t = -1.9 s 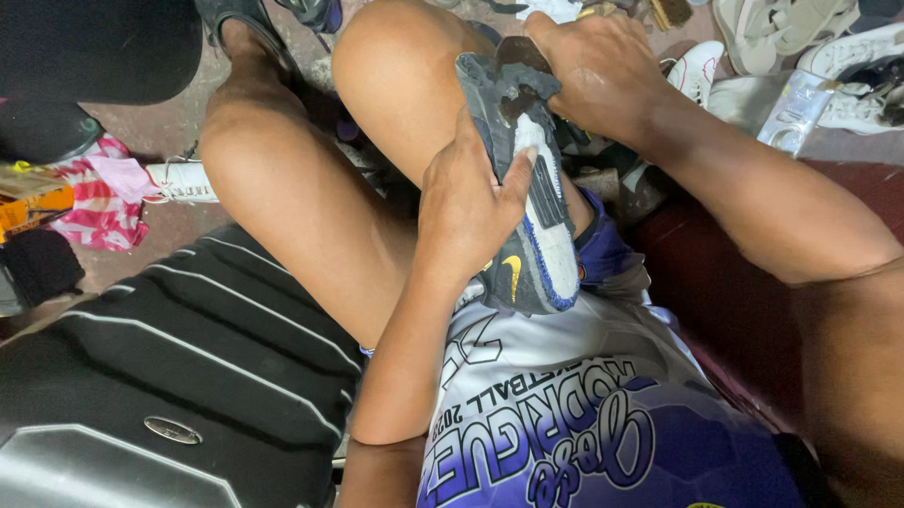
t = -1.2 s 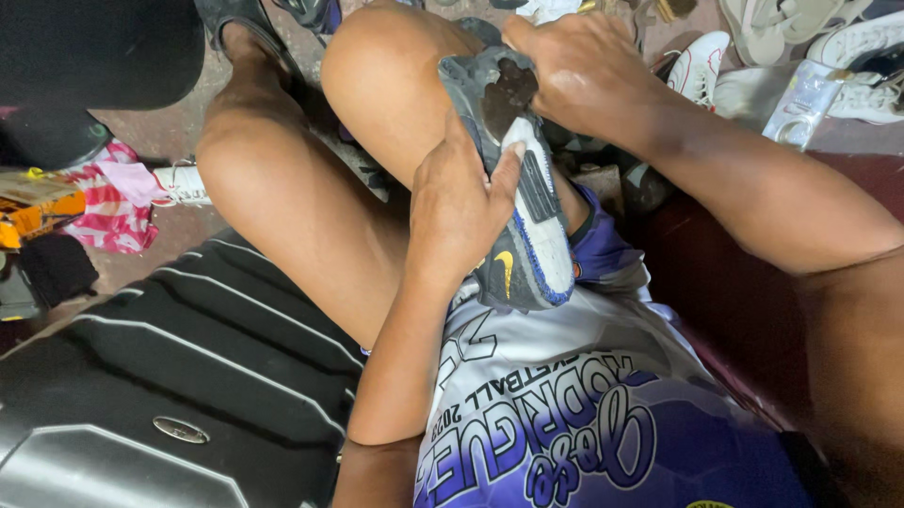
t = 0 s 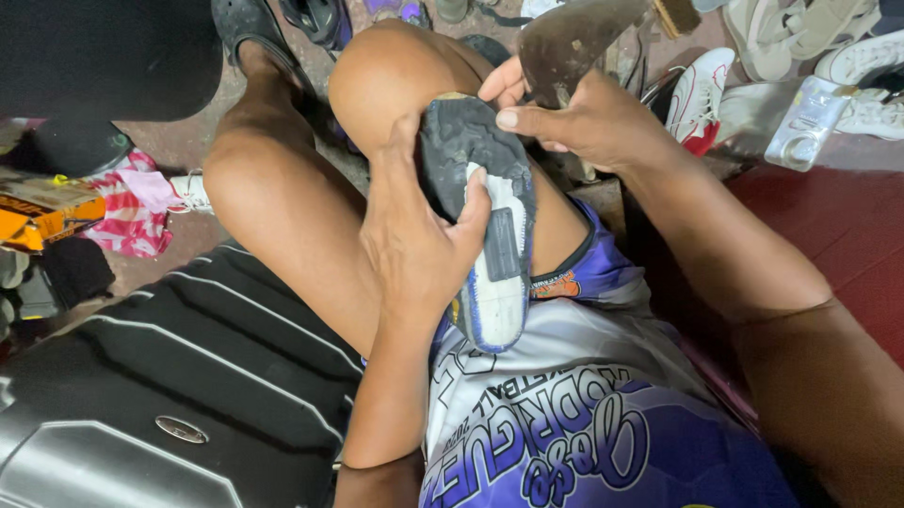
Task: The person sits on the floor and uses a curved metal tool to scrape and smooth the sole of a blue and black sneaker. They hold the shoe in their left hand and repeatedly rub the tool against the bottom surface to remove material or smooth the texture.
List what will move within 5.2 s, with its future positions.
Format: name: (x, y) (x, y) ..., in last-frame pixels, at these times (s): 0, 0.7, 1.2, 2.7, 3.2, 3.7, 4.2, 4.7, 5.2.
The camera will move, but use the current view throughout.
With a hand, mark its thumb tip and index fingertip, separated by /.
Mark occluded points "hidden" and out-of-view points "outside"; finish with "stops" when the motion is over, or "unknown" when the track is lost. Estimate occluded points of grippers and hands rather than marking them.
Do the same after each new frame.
blue and black sneaker: (483, 219) (480, 208) (474, 210) (489, 225) (491, 219) (466, 228) (458, 229) (482, 223) (492, 210)
curved metal blade tool: (568, 42) (561, 50) (563, 51) (552, 68) (560, 60) (569, 81) (531, 184) (536, 191) (529, 173)
dark rubber sole scrap: hidden (414, 96) (325, 84) hidden hidden hidden hidden hidden hidden
left hand: (474, 178)/(410, 123) (435, 111)/(424, 120) (373, 123)/(330, 105) (436, 172)/(430, 178) (439, 187)/(418, 158) (444, 190)/(428, 169) (470, 225)/(439, 165) (499, 253)/(469, 179) (508, 238)/(486, 178)
right hand: (504, 122)/(492, 98) (500, 134)/(476, 97) (502, 132)/(480, 108) (505, 133)/(479, 114) (510, 120)/(487, 103) (509, 115)/(493, 111) (512, 154)/(496, 117) (533, 182)/(538, 138) (560, 151)/(541, 122)

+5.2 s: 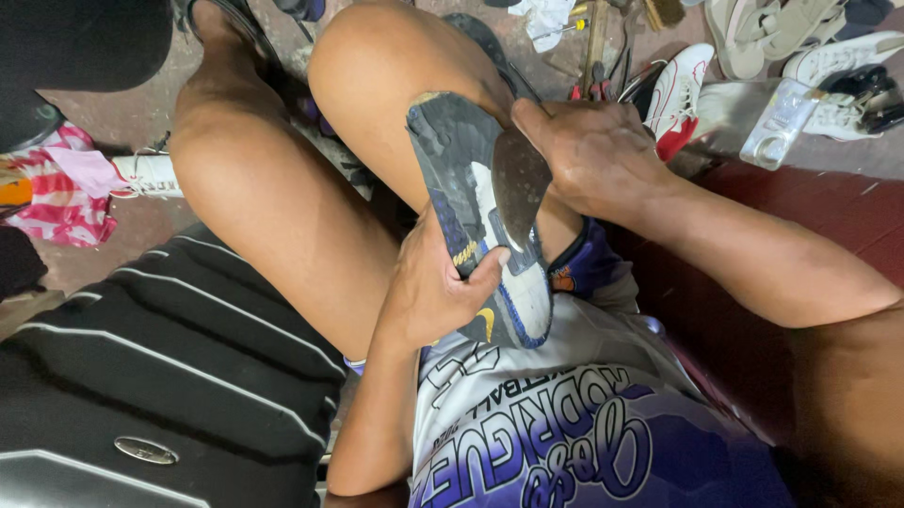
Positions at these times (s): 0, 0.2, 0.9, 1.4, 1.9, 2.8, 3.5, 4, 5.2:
curved metal blade tool: (520, 179) (518, 156) (521, 159) (515, 123) (525, 130) (516, 141) (517, 159) (510, 120) (522, 135)
left hand: (500, 252)/(477, 187) (503, 247)/(475, 183) (503, 230)/(481, 186) (502, 226)/(478, 178) (493, 229)/(471, 174) (495, 229)/(478, 183) (498, 227)/(478, 180) (499, 221)/(478, 176) (486, 234)/(475, 179)
right hand: (553, 157)/(534, 125) (557, 155)/(537, 111) (555, 157)/(541, 116) (528, 123)/(534, 76) (562, 133)/(560, 95) (550, 144)/(541, 89) (537, 135)/(532, 99) (518, 118)/(521, 82) (569, 141)/(549, 119)

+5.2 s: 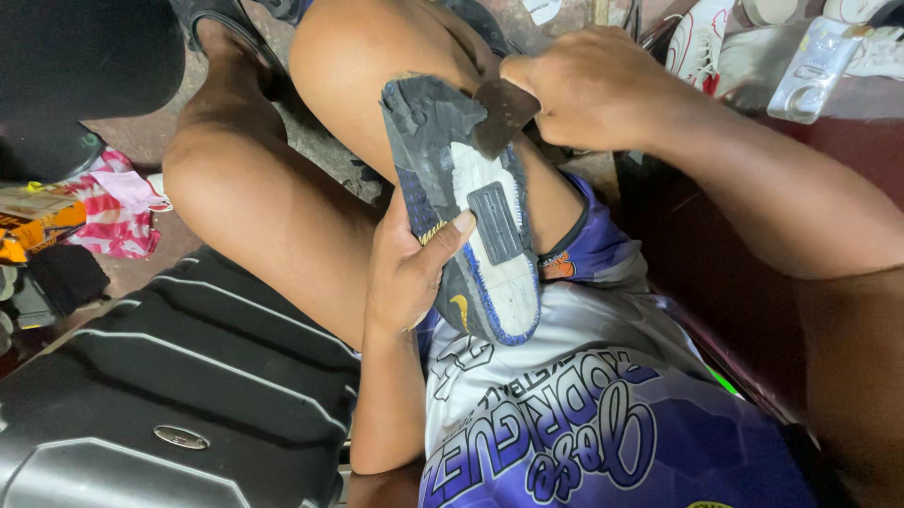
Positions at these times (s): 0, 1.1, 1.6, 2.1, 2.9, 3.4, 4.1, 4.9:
curved metal blade tool: (503, 113) (478, 115) (495, 108) (484, 120) (482, 155) (474, 116) (481, 132) (475, 129)
left hand: (467, 220)/(452, 166) (473, 210)/(454, 176) (466, 216)/(450, 178) (472, 213)/(455, 176) (465, 208)/(449, 181) (475, 200)/(453, 176) (470, 205)/(448, 172) (463, 206)/(442, 173)
right hand: (552, 113)/(528, 93) (499, 94)/(487, 53) (523, 91)/(517, 47) (493, 107)/(487, 43) (509, 129)/(485, 83) (498, 102)/(483, 46) (496, 84)/(490, 51) (504, 103)/(490, 52)

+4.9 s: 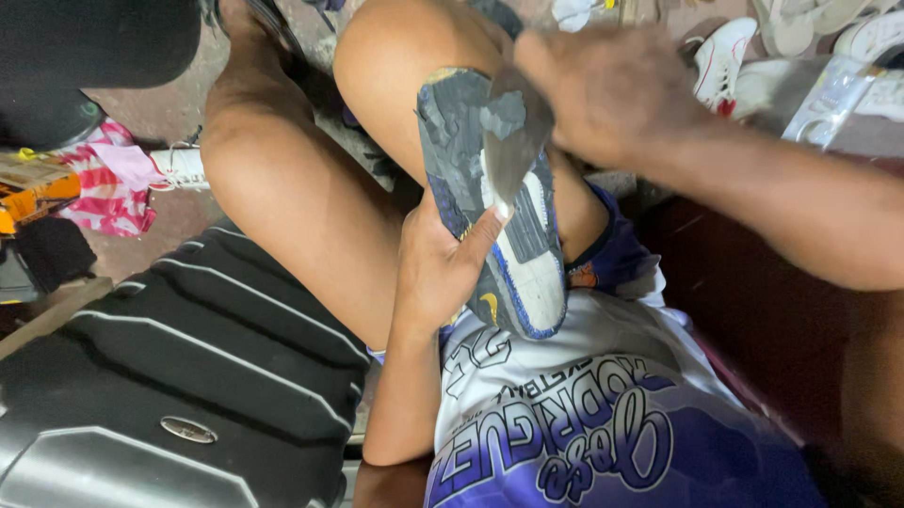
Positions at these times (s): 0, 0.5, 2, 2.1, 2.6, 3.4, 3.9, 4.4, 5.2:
blue and black sneaker: (494, 206) (495, 202) (491, 208) (493, 210) (482, 212) (479, 224) (480, 212) stops
curved metal blade tool: (516, 134) (501, 136) (539, 152) (542, 137) (575, 90) (558, 100) (581, 92) (536, 157) (496, 132)
dark rubber sole scrap: hidden hidden hidden hidden hidden (419, 116) (344, 116) hidden hidden
left hand: (502, 207)/(482, 174) (503, 205)/(484, 172) (508, 211)/(483, 173) (510, 217)/(465, 169) (478, 139)/(442, 99) (417, 121)/(440, 135) (317, 142)/(355, 124) (494, 211)/(453, 167) (500, 191)/(459, 150)
right hand: (547, 111)/(541, 61) (536, 84)/(527, 55) (542, 144)/(555, 97) (560, 126)/(547, 87) (504, 157)/(509, 131) (495, 171)/(519, 142) (512, 153)/(528, 134) (545, 146)/(537, 100) (525, 125)/(510, 72)

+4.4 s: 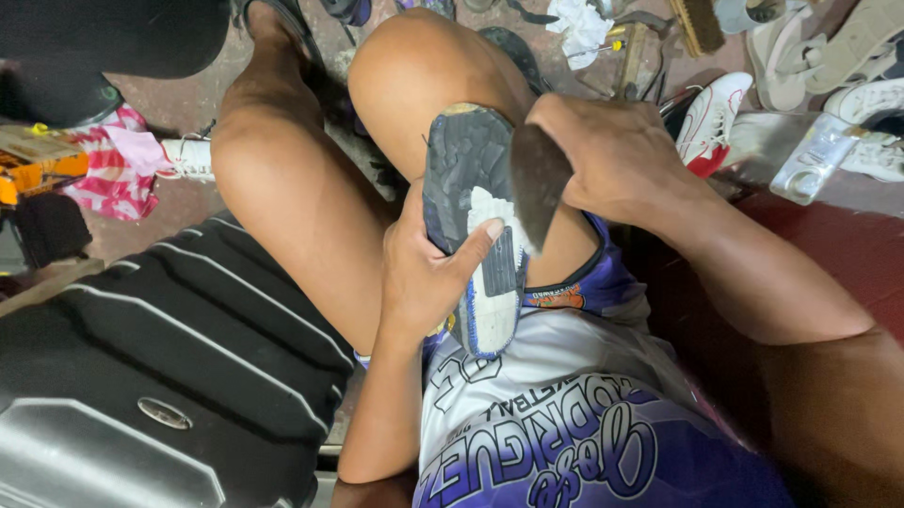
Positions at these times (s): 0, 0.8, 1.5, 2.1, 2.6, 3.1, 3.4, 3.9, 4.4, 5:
blue and black sneaker: (476, 230) (479, 226) (490, 226) (490, 217) (494, 217) (490, 224) (516, 239) (485, 238) (485, 240) (477, 230)
curved metal blade tool: (537, 179) (500, 153) (508, 156) (500, 107) (518, 118) (496, 118) (477, 58) (571, 95) (585, 104) (559, 115)
left hand: (494, 227)/(459, 181) (502, 209)/(466, 167) (506, 204)/(465, 151) (505, 196)/(466, 149) (504, 196)/(459, 135) (503, 199)/(474, 153) (519, 220)/(484, 178) (497, 204)/(429, 139) (495, 172)/(481, 142) (440, 141)/(452, 152)
right hand: (546, 170)/(542, 127) (528, 149)/(518, 98) (534, 135)/(536, 109) (524, 108)/(523, 68) (555, 105)/(552, 75) (512, 103)/(514, 66) (496, 79)/(515, 45) (513, 137)/(508, 131) (515, 156)/(510, 154) (496, 175)/(497, 151)

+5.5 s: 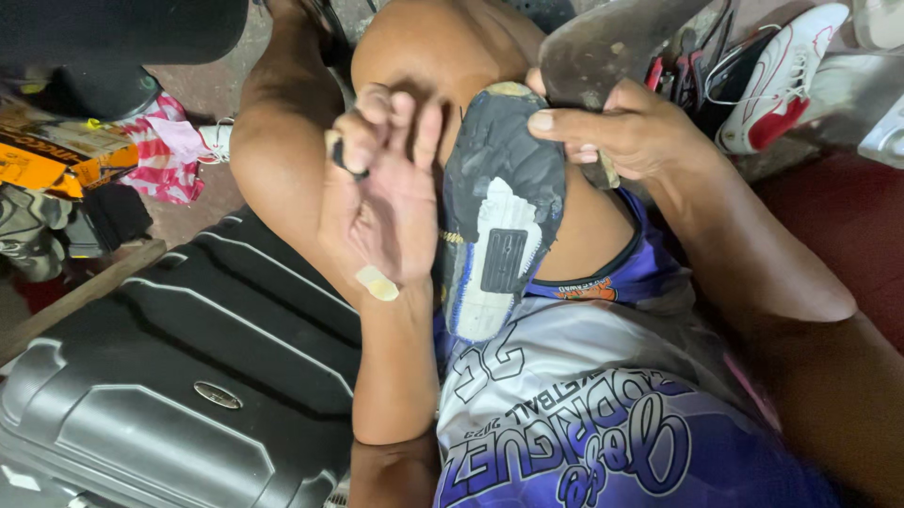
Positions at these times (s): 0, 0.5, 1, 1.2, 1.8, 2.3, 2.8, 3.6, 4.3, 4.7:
blue and black sneaker: (497, 212) (501, 215) (470, 216) (415, 225) (416, 222) (423, 191) (425, 164) (495, 230) (518, 224) (519, 221)
curved metal blade tool: (600, 49) (620, 41) (660, 96) (631, 98) (552, 129) (546, 89) (552, 102) (638, 152) (591, 185) (579, 171)
left hand: (339, 156)/(374, 167) (497, 214)/(454, 171) (450, 208)/(440, 159) (362, 211)/(383, 140) (344, 192)/(390, 142) (406, 191)/(396, 164) (404, 177)/(401, 159) (497, 209)/(495, 165) (529, 224)/(516, 177) (537, 221)/(518, 179)
right hand: (537, 124)/(526, 109) (541, 121)/(536, 102) (571, 132)/(549, 124) (539, 169)/(516, 159) (464, 207)/(445, 186) (456, 170)/(457, 139) (472, 171)/(466, 141) (574, 112)/(553, 95) (576, 174)/(598, 134) (567, 179)/(600, 121)

